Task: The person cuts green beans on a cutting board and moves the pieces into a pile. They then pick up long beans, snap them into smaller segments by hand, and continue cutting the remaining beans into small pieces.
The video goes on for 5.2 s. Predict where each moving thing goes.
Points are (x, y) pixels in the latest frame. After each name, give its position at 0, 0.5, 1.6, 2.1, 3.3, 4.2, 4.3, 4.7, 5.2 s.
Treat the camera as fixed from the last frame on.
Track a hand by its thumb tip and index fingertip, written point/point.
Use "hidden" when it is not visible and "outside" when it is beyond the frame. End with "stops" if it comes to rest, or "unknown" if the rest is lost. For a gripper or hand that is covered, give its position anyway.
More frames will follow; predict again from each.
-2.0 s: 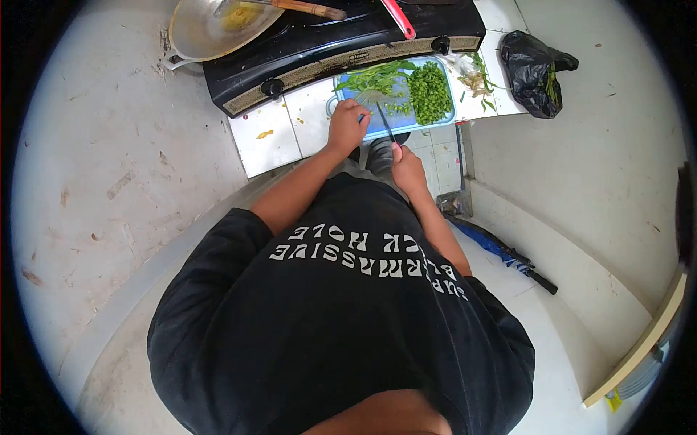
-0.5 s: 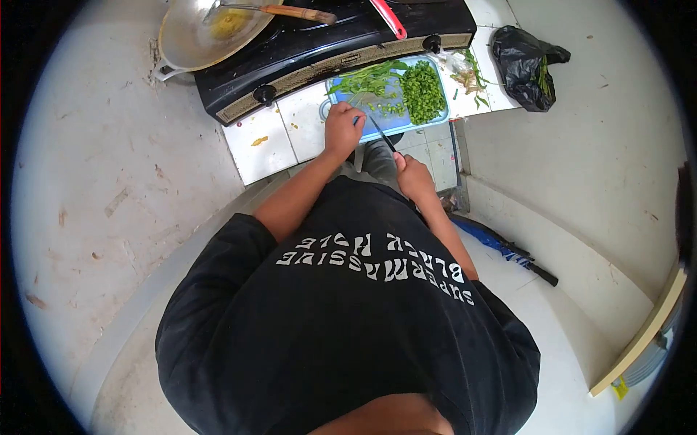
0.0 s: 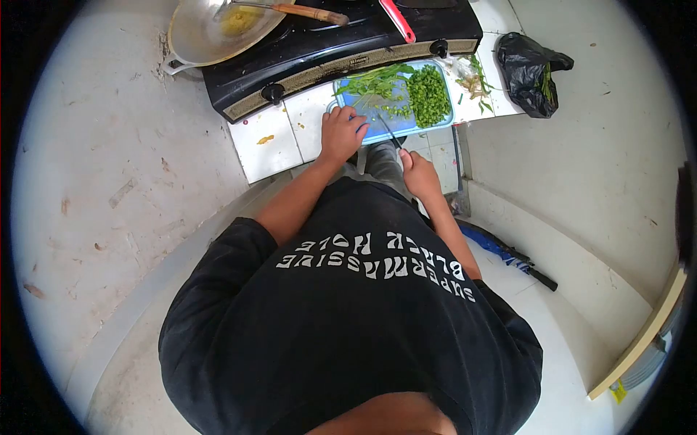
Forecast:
kitchen knife with dark red handle: (394, 139) (410, 129) (418, 121) (429, 112) (436, 83) stops
bundle of long green stalks: (370, 85) (370, 85) (370, 85) (373, 84) (405, 91) (409, 90) (410, 88) (404, 87) (395, 85)
left hand: (365, 128)/(364, 120) (359, 128)/(358, 117) (378, 106)/(368, 97) (372, 98)/(369, 97) (406, 99)/(405, 92) (413, 104)/(409, 99) (417, 103)/(413, 95) (420, 104)/(406, 89) (393, 96)/(390, 94)
right hand: (403, 151)/(407, 160) (416, 141)/(419, 154) (429, 141)/(428, 147) (448, 130)/(446, 136) (414, 104)/(408, 85) (427, 91)/(421, 84) (429, 86)/(421, 81) (419, 84)/(414, 79) (415, 83)/(411, 77)

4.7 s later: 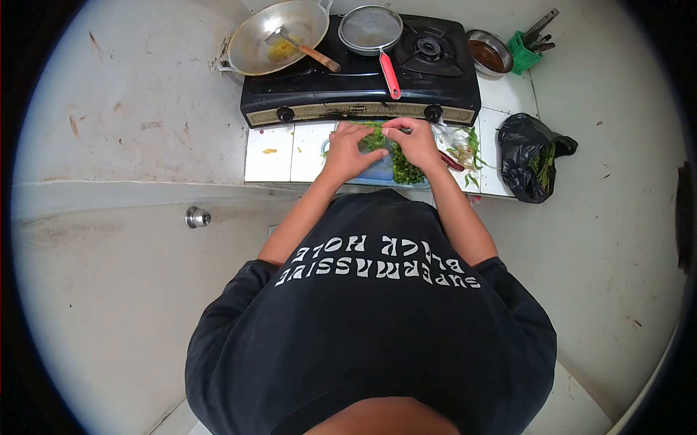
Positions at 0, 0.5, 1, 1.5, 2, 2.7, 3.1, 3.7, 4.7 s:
bundle of long green stalks: (375, 134) (367, 130) (356, 127) (349, 130) (353, 129) (354, 130) (368, 133) (384, 149) (409, 159)
left hand: (382, 150)/(374, 135) (361, 138)/(362, 137) (353, 133)/(353, 126) (343, 137)/(352, 124) (347, 139)/(350, 127) (346, 140)/(351, 128) (361, 139)/(364, 132) (381, 157)/(382, 159) (407, 165)/(405, 163)
right hand: (385, 132)/(385, 128) (382, 130)/(382, 126) (365, 135)/(370, 125) (364, 137)/(366, 133) (365, 133)/(366, 128) (368, 134)/(367, 130) (377, 136)/(378, 133) (393, 152)/(390, 141) (418, 160)/(415, 142)

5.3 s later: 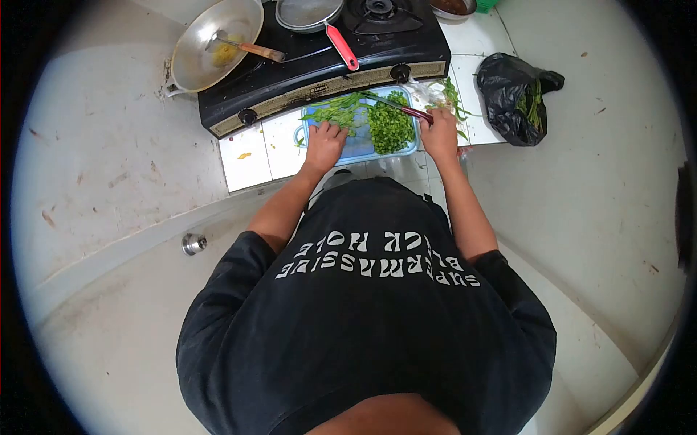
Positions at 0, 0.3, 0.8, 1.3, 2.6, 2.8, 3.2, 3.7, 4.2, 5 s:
kitchen knife with dark red handle: (403, 109) (402, 108) (402, 111) (389, 154) (356, 164) (360, 156) (353, 157) (360, 154) (351, 155) (346, 157)
bundle of long green stalks: (344, 132) (344, 133) (351, 135) (354, 138) (358, 137) (359, 138) (357, 137) (356, 138) (355, 137) (349, 138)
right hand: (423, 121)/(428, 114) (414, 123)/(419, 111) (423, 129)/(425, 119) (394, 175)/(399, 177) (366, 178)/(369, 188) (369, 174)/(372, 183) (363, 175)/(366, 184) (369, 171)/(372, 183) (360, 172)/(364, 181) (356, 174)/(360, 183)

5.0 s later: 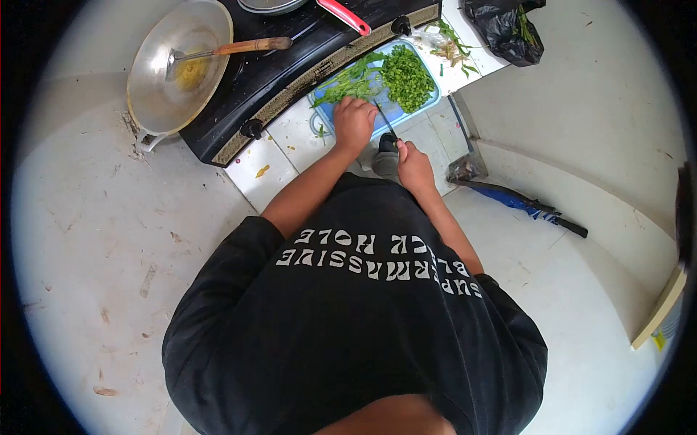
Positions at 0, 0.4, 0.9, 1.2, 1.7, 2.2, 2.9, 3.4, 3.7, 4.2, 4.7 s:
bundle of long green stalks: (376, 108) (376, 109) (374, 111) (374, 111) (370, 112) (370, 113) (371, 112) (366, 115) (366, 115) (362, 121) (365, 115)
left hand: (376, 112)/(375, 110) (376, 113)/(372, 112) (374, 117)/(372, 115) (373, 116)/(371, 114) (370, 117)/(367, 114) (371, 121)/(368, 115) (370, 118)/(368, 115) (366, 121)/(365, 119) (365, 119)/(364, 118) (362, 126)/(362, 115) (365, 121)/(363, 119)

